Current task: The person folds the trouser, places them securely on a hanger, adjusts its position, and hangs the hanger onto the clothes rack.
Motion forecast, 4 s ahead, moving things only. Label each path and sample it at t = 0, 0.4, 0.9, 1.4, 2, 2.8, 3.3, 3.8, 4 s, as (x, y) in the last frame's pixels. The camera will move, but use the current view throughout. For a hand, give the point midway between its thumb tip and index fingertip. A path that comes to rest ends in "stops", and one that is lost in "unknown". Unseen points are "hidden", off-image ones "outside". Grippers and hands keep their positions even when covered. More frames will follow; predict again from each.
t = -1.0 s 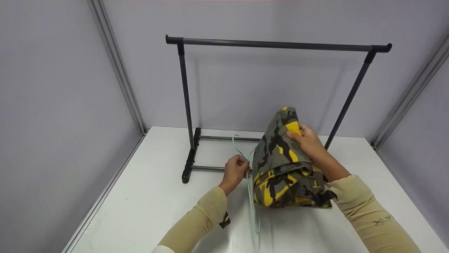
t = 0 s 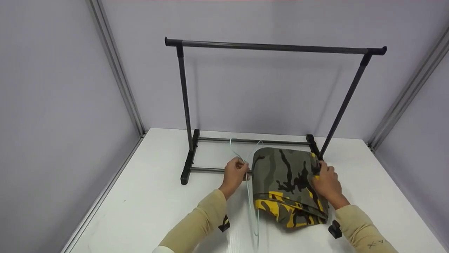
green and yellow camouflage trousers: (288, 186) (288, 186) (287, 187) (287, 187) (288, 188) (289, 187) (293, 181) (281, 171) (271, 166)
light teal clothes hanger: (250, 186) (250, 186) (252, 190) (247, 194) (246, 195) (252, 190) (262, 176) (266, 154) (266, 144)
left hand: (246, 165) (247, 167) (249, 171) (243, 173) (242, 176) (250, 169) (261, 154) (266, 129) (266, 118)
right hand: (314, 170) (275, 168) (272, 168) (271, 169) (271, 170) (269, 190) (259, 190) (263, 191) (264, 187)

